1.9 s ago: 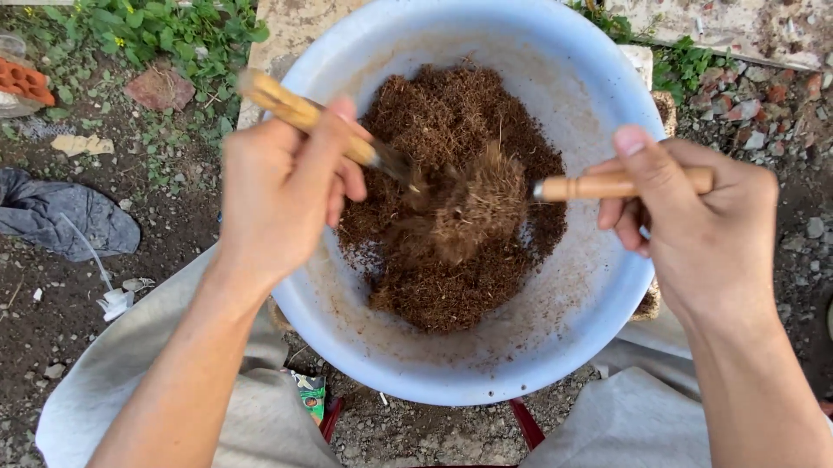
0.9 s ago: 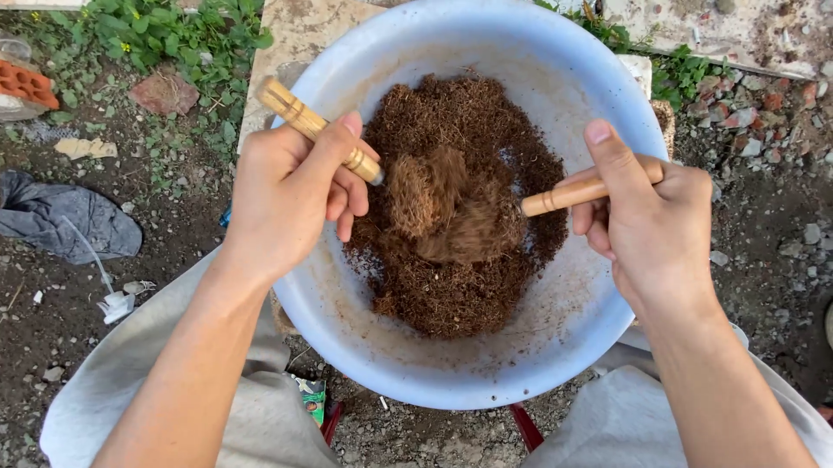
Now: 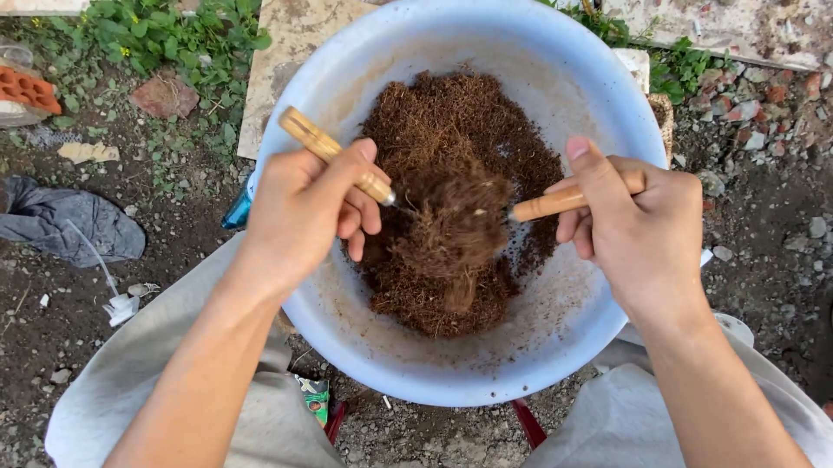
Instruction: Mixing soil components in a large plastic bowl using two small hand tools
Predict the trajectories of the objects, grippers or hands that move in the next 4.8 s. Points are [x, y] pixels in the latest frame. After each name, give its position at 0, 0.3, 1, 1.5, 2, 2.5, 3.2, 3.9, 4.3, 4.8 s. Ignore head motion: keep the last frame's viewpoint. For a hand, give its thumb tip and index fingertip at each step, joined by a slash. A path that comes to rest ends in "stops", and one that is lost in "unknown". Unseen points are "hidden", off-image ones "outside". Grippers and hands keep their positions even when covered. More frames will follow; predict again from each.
small wooden-handled trowel: [370, 182] [308, 133] [264, 116] [299, 131] [296, 126] [288, 121] [331, 188] [369, 221] [353, 190] [327, 172]
small wooden-handled hand rake: [544, 205] [550, 124] [431, 107] [537, 116] [525, 188] [449, 120] [554, 224] [490, 245] [550, 209] [572, 195]
brown fibrous soil mix: [450, 205] [445, 205] [425, 213] [441, 222] [441, 235] [438, 213] [441, 238] [428, 238] [438, 226] [437, 224]
left hand: [366, 150]/[383, 190] [314, 111]/[336, 142] [271, 93]/[282, 127] [309, 119]/[310, 150] [315, 115]/[313, 128] [304, 115]/[300, 120] [340, 188]/[309, 226] [389, 211]/[381, 271] [349, 157]/[369, 205] [318, 142]/[340, 172]
right hand: [578, 146]/[558, 204] [562, 94]/[568, 187] [417, 133]/[418, 98] [537, 85]/[539, 89] [522, 188]/[539, 195] [459, 142]/[438, 105] [546, 214]/[561, 246] [492, 227]/[482, 262] [580, 176]/[551, 207] [608, 170]/[574, 204]

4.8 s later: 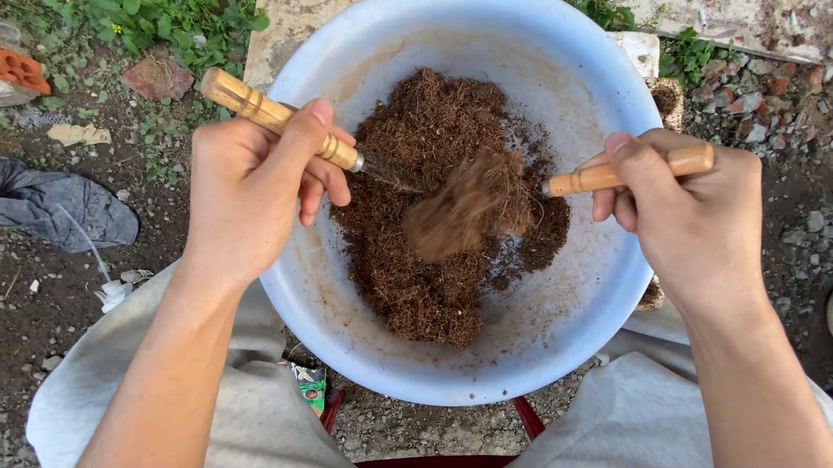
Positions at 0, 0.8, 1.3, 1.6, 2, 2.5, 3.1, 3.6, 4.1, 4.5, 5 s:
small wooden-handled trowel: [331, 147] [330, 146] [358, 183] [374, 188] [331, 143] [343, 149] [341, 153] [315, 139] [300, 131] [300, 133] [328, 137]
small wooden-handled hand rake: [583, 179] [527, 188] [499, 207] [498, 164] [527, 177] [533, 148] [506, 192] [517, 155] [473, 190] [472, 143] [493, 216]
brown fibrous soil mix: [442, 205] [432, 209] [432, 209] [437, 212] [438, 215] [445, 211] [437, 216] [440, 216] [429, 217] [441, 215] [436, 212]
left hand: [322, 114]/[344, 148] [345, 132]/[343, 166] [376, 172]/[372, 206] [390, 191]/[362, 233] [359, 142]/[357, 156] [365, 148]/[358, 168] [358, 156]/[350, 173] [345, 133]/[338, 152] [326, 120]/[324, 161] [318, 123]/[315, 158] [347, 136]/[341, 148]
right hand: [623, 153]/[585, 188] [526, 204]/[516, 175] [497, 224]/[485, 207] [495, 184]/[487, 155] [518, 172]/[509, 179] [531, 154]/[523, 133] [499, 190]/[489, 175] [520, 134]/[544, 194] [471, 183]/[464, 189] [483, 150]/[460, 138] [502, 233]/[481, 210]

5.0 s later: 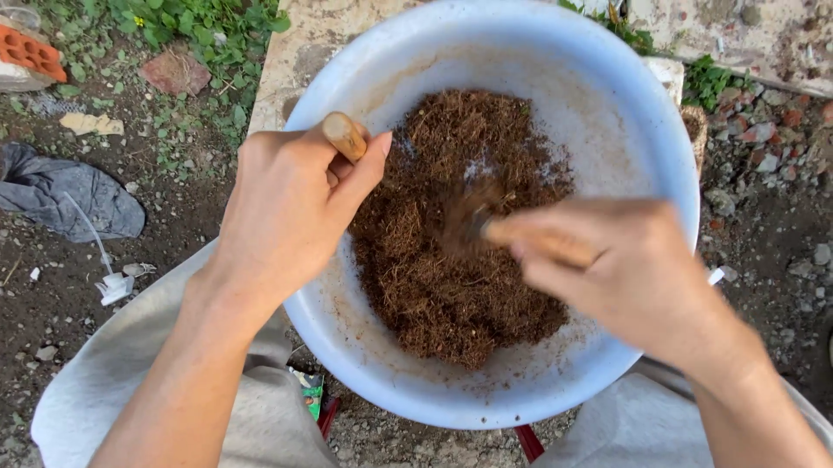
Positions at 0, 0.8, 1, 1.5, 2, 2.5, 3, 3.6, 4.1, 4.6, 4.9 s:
small wooden-handled trowel: [357, 147] [368, 156] [359, 126] [335, 115] [336, 129] [352, 145] stops
small wooden-handled hand rake: [515, 235] [528, 253] [490, 287] [542, 170] [518, 179] [555, 292] [515, 153] [466, 246] [480, 280] [504, 269] [476, 253]
brown fibrous soil mix: [458, 227] [456, 234] [463, 229] [475, 231] [462, 226] stops
left hand: [376, 147]/[368, 159] [383, 156]/[376, 168] [385, 122]/[384, 141] [360, 99]/[360, 123] [368, 120]/[361, 136] [377, 142]/[375, 139] [375, 144]/[376, 141] [374, 143]/[378, 143] [372, 148]/[370, 145] stops
right hand: [523, 252]/[504, 229] [532, 265]/[509, 252] [500, 309]/[463, 287] [558, 175]/[542, 168] [525, 187]/[509, 182] [575, 311]/[549, 297] [513, 151]/[526, 202] [479, 255]/[463, 252] [489, 290]/[468, 274] [512, 275]/[521, 272] [481, 258]/[490, 261]

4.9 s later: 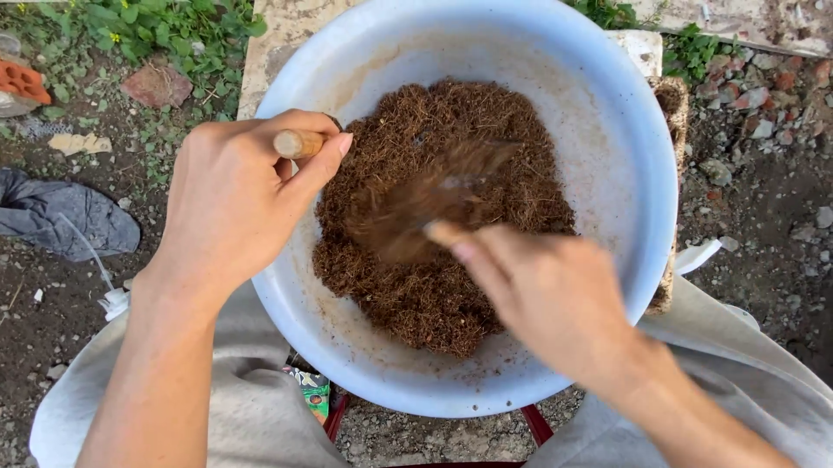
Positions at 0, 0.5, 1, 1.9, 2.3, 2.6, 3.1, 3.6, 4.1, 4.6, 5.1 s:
small wooden-handled hand rake: [456, 241] [400, 260] [416, 257] [425, 240] [394, 284] [558, 127] [549, 130] [541, 117] [551, 136] [552, 174] [576, 214]
right hand: [460, 245]/[472, 247] [412, 270]/[415, 271] [415, 261]/[438, 269] [429, 245]/[422, 233] [407, 303]/[415, 296] [573, 131]/[595, 130] [566, 134]/[590, 150] [565, 132]/[576, 129] [548, 141]/[591, 205] [550, 172]/[604, 243] [580, 219]/[650, 266]

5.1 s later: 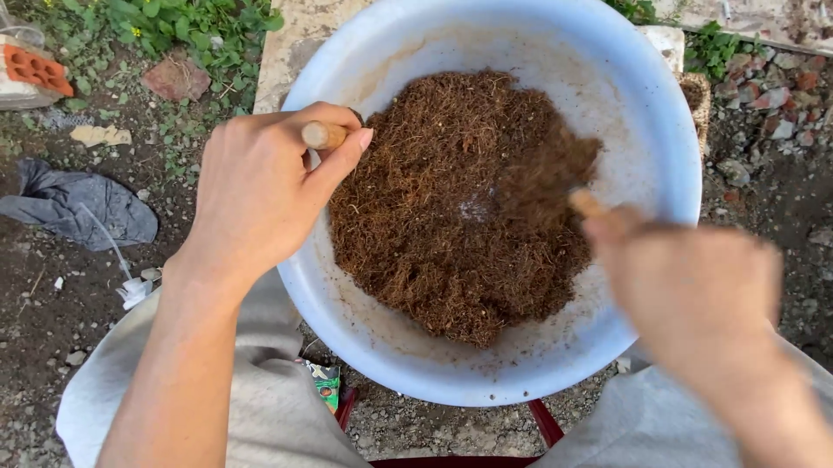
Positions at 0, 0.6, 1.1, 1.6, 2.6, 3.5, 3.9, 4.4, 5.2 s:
small wooden-handled trowel: [333, 134] [380, 192] [400, 213] [398, 199] [400, 196] [356, 180] [372, 174] [345, 147] [369, 132]
small wooden-handled hand rake: [591, 209] [535, 251] [554, 233] [555, 263] [499, 288] [516, 235] [523, 234] [609, 185] [572, 165]
left hand: [354, 132]/[353, 138] [407, 178]/[405, 180] [418, 210]/[398, 224] [409, 198]/[378, 224] [408, 196]/[379, 221] [365, 180]/[363, 197] [376, 171]/[361, 202] [355, 129]/[363, 159] [366, 106]/[384, 140]
right hand: [595, 215]/[665, 263] [534, 260]/[560, 278] [537, 247]/[525, 232] [553, 288]/[542, 271] [485, 292]/[494, 314] [508, 255]/[503, 267] [524, 233]/[514, 226] [613, 187]/[585, 186] [597, 151]/[558, 154]

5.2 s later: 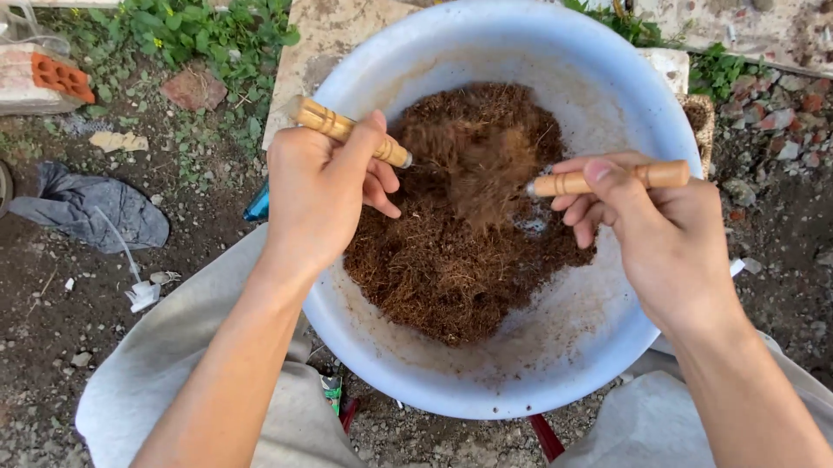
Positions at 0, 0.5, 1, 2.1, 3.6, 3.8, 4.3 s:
small wooden-handled trowel: [380, 147] [370, 197] [356, 178] [374, 210] [391, 184] [365, 158] [366, 155]
small wooden-handled hand rake: [575, 182] [529, 241] [547, 213] [561, 244] [581, 197] [596, 187] [534, 197]
brown fibrous soil mix: [461, 214] [451, 206] [449, 209] [456, 205] [461, 177] [462, 173] [457, 180]
left hand: [378, 122]/[394, 155] [375, 198]/[353, 217] [363, 165]/[369, 192] [384, 218]/[373, 262] [400, 167]/[410, 197] [374, 145]/[387, 159] [380, 147]/[383, 183]
right hand: [599, 170]/[562, 172] [537, 216]/[553, 255] [543, 213]/[536, 234] [556, 245]/[551, 269] [595, 199]/[572, 179] [592, 203]/[588, 164] [536, 204]/[528, 213]

